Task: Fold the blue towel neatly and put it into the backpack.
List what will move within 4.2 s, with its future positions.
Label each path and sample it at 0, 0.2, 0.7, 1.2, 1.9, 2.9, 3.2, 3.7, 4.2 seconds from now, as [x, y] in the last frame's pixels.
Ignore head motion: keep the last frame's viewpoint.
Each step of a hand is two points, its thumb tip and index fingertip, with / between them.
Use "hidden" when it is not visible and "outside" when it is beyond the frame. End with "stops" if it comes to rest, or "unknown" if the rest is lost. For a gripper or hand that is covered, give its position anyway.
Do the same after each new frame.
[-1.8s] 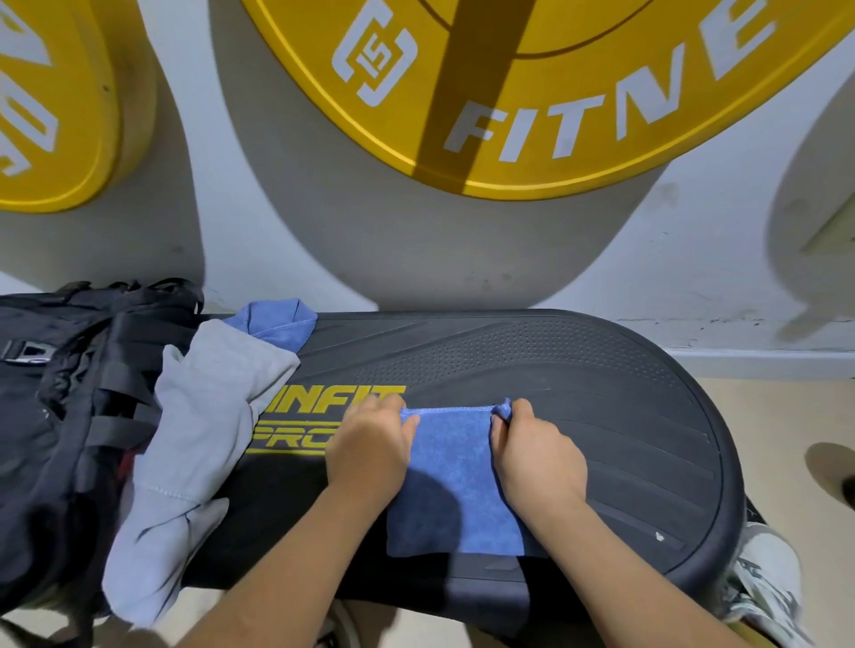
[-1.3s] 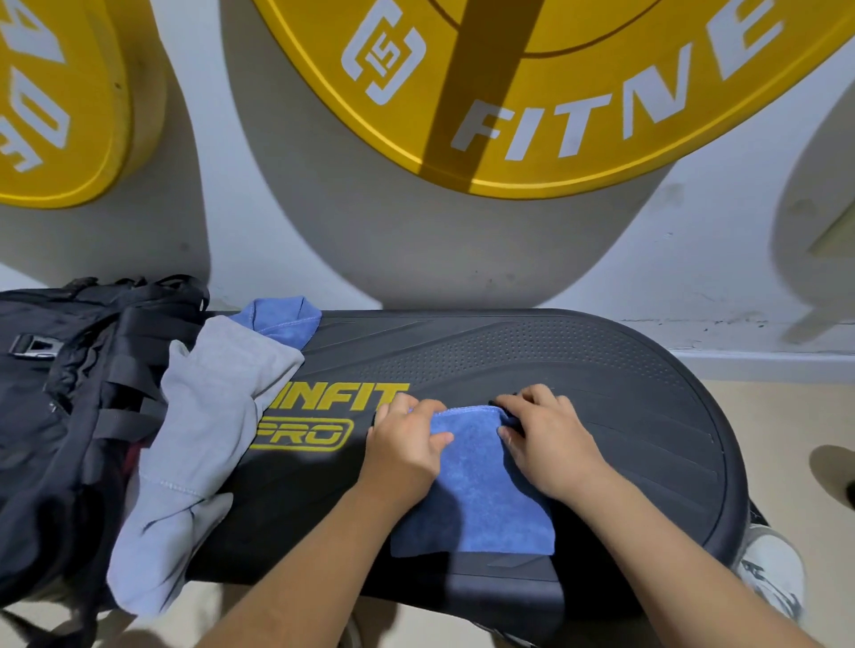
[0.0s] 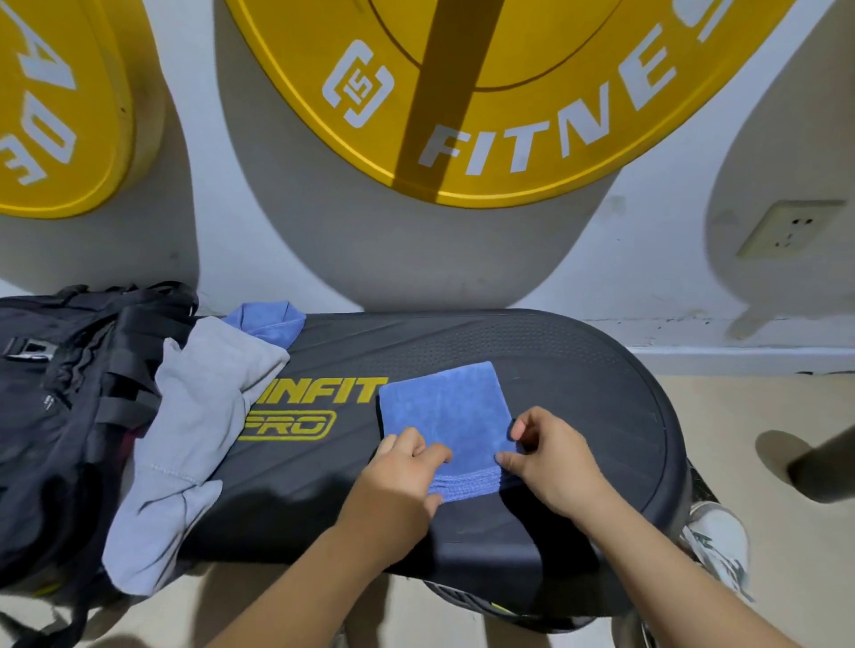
small folded blue towel: [448, 428] [448, 430] [448, 430] [451, 434] [450, 429] [448, 478] [459, 516] [466, 503] [470, 496]
left hand: [446, 481]/[456, 442] [400, 501]/[443, 474] [434, 439]/[458, 424] [502, 434]/[506, 390] [426, 508]/[443, 469] [448, 578]/[446, 506] [418, 547]/[420, 530] [426, 461]/[401, 486] [456, 530]/[469, 496]
right hand: [497, 453]/[515, 441] [512, 455]/[517, 441] [504, 477]/[479, 448] [533, 501]/[506, 468] [501, 502]/[489, 461] [506, 560]/[489, 538] [487, 527]/[485, 529] [498, 484]/[508, 486] [493, 477]/[511, 461]

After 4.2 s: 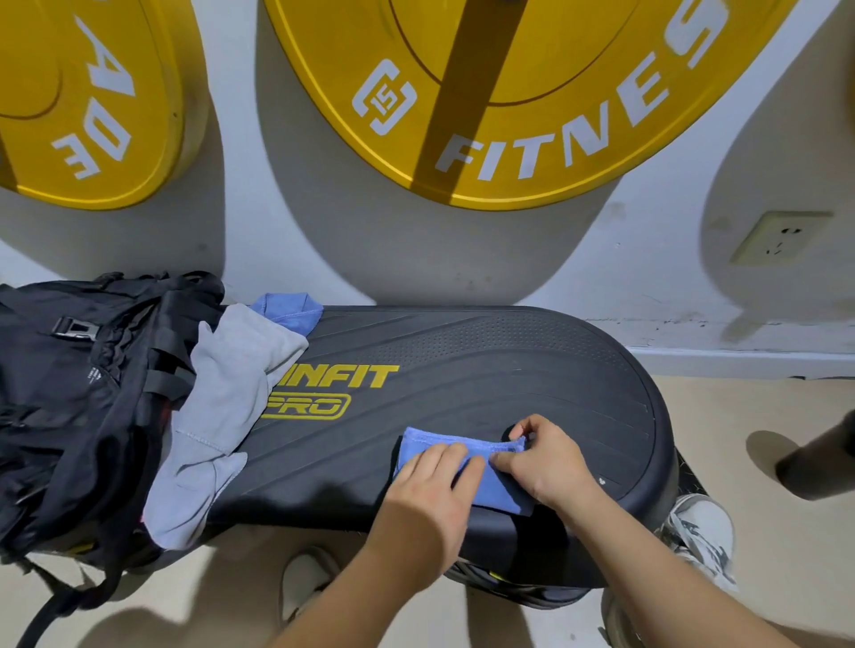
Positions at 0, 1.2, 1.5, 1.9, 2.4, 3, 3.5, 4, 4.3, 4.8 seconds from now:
small folded blue towel: [473, 470] [514, 573] outside [136, 460] [205, 340] [319, 332] [339, 318] [731, 161] [676, 325] [547, 363]
black backpack: [91, 414] [91, 414] [91, 414] [91, 414] [118, 400] [224, 404] [255, 380] [411, 341] [472, 432] [497, 469]
left hand: [459, 498]/[472, 470] [470, 403]/[476, 366] [364, 410]/[348, 383] [159, 364]/[122, 324] [192, 369]/[221, 327] [292, 362]/[274, 321] [107, 226]/[109, 224] [106, 7]/outside [289, 392]/[247, 298] [391, 421]/[384, 364]
right hand: [494, 454]/[510, 441] [484, 458]/[492, 436] [351, 543]/[372, 476] [248, 422]/[272, 403] [275, 344]/[286, 333] [352, 341]/[368, 342] [375, 321]/[387, 325] [640, 181]/[671, 181] [665, 348]/[676, 341] [537, 350]/[557, 343]

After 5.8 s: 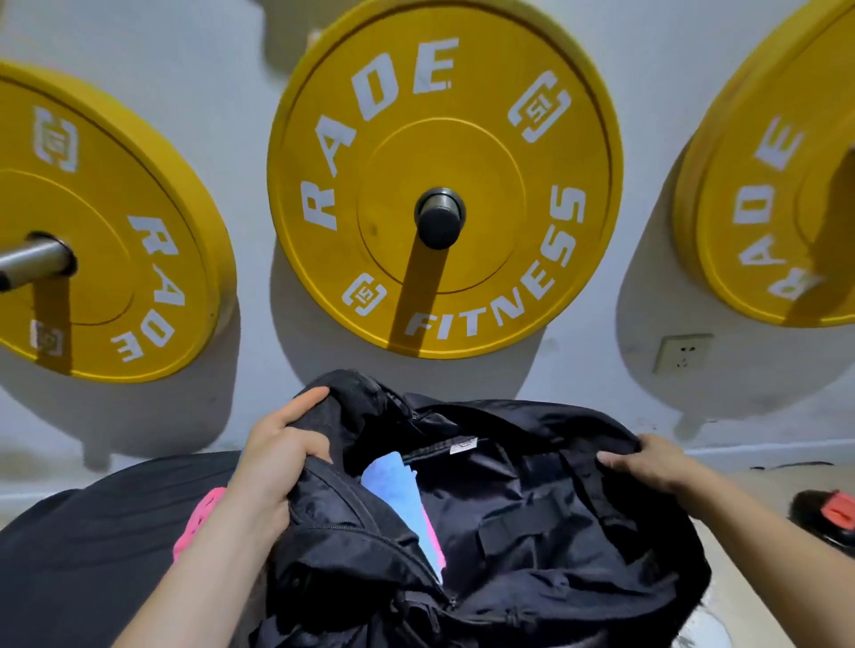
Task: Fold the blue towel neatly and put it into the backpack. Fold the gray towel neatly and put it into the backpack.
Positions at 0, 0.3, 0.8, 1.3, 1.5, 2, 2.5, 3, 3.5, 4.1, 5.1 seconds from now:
gray towel: [234, 596] [234, 596] [234, 596] [234, 596] [234, 596] [317, 510] [324, 541] [400, 493] [377, 452] [451, 496] [445, 507]
black backpack: [474, 528] [377, 461] [121, 523] [93, 560] [91, 565] [93, 565] [145, 547] stops
crumpled blue towel: [266, 470] [266, 470] [266, 470] [266, 470] [266, 470] [266, 470] [266, 470] [302, 494] [305, 473] stops
pink towel: [200, 521] [200, 521] [200, 521] [200, 521] [200, 521] [200, 521] [232, 554] [241, 581] [260, 584] stops
left hand: [325, 466]/[339, 390] [148, 387]/[151, 295] [51, 408]/[81, 359] [212, 581]/[211, 549] [175, 593]/[203, 551] outside/[199, 584] [276, 529]/[318, 467] [265, 557]/[268, 560] [385, 391]/[384, 394] [408, 242]/[436, 249] [294, 556]/[318, 559]
right hand: [593, 459]/[604, 460] [495, 296]/[481, 302] [213, 385]/[204, 391] [213, 446]/[214, 438] [231, 593]/[222, 532] [302, 537]/[301, 534] [362, 520]/[336, 513] [455, 450]/[431, 451] [451, 411]/[437, 405] [594, 494]/[563, 475] [565, 530]/[552, 528]

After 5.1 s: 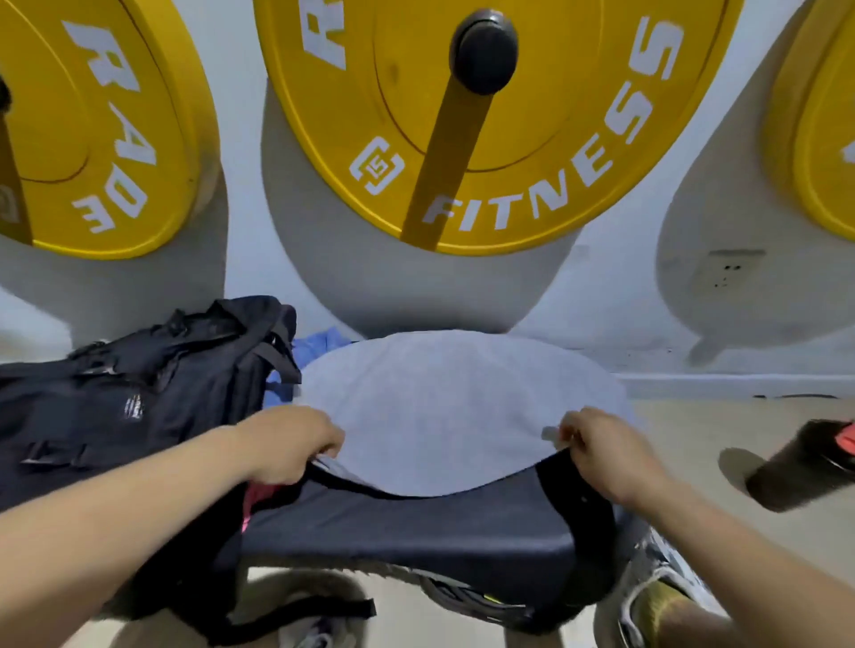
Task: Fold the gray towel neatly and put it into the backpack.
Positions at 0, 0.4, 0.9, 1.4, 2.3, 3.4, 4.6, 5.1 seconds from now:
gray towel: [457, 412] [456, 431] [449, 440] [474, 446] [473, 438] [508, 460] [426, 451] [408, 450]
left hand: [295, 449]/[321, 454] [271, 487]/[278, 495] [519, 524]/[526, 498] [528, 519]/[534, 510] [694, 478]/[677, 472] [757, 531]/[793, 491] [310, 513]/[331, 458] [305, 508]/[291, 470]
right hand: [579, 442]/[565, 440] [556, 506]/[554, 502] [611, 444]/[619, 425] [686, 509]/[696, 499] [659, 453]/[679, 466] [704, 396]/[675, 390] [393, 322]/[396, 327] [371, 357]/[362, 351]

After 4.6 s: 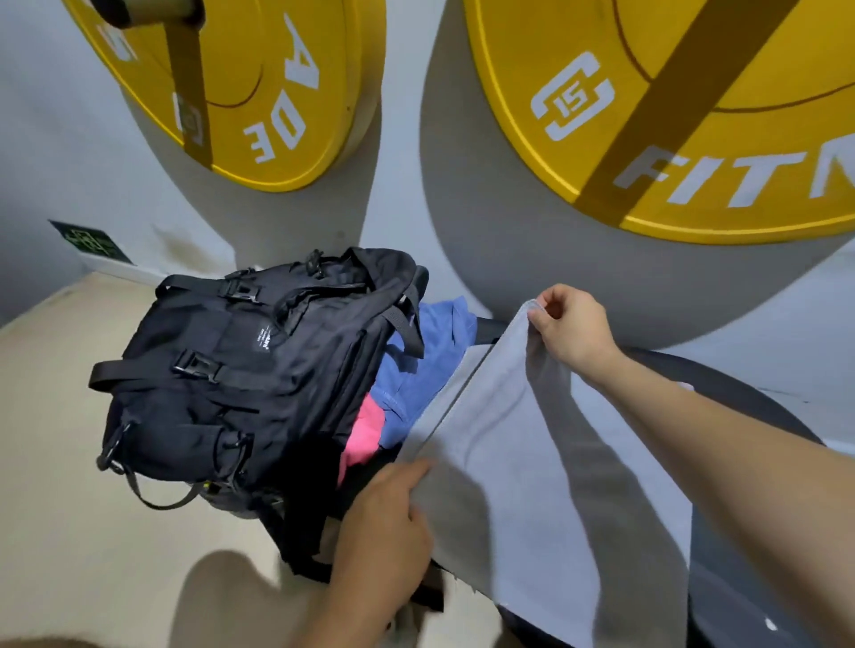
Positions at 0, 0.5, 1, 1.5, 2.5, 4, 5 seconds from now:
gray towel: [554, 488] [533, 476] [529, 467] [528, 480] [638, 533] [629, 495] [628, 497]
left hand: [402, 506]/[434, 450] [397, 490]/[390, 444] [416, 497]/[392, 493] [398, 434]/[407, 423] [535, 355]/[537, 359] [529, 365]/[536, 368] [534, 386]/[533, 366]
right hand: [534, 307]/[537, 314] [497, 341]/[487, 331] [468, 379]/[455, 373] [550, 361]/[545, 363] [805, 438]/[828, 428] [771, 414]/[775, 421] [755, 422]/[750, 407]

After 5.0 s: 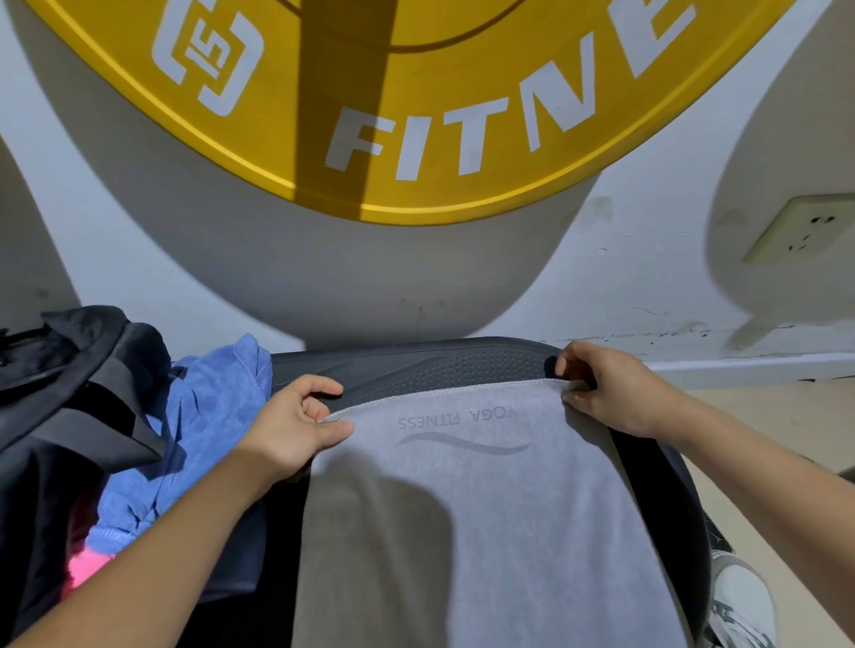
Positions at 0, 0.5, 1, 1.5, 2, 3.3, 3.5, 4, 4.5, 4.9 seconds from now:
gray towel: [474, 524] [474, 511] [461, 488] [470, 510] [470, 525] [448, 566] [466, 606] [460, 627] [446, 533] [443, 532]
left hand: [351, 426]/[343, 402] [348, 393]/[331, 407] [350, 351]/[319, 365] [320, 610]/[300, 608] [293, 646]/outside outside outside [247, 647]/[279, 643] [296, 470]/[295, 478] [305, 457]/[306, 461]
right hand: [569, 390]/[561, 376] [563, 363]/[568, 372] [563, 333]/[547, 325] [641, 554]/[656, 568] [657, 612]/outside outside outside [662, 595]/[667, 630] [590, 433]/[593, 455] [578, 436]/[587, 447]

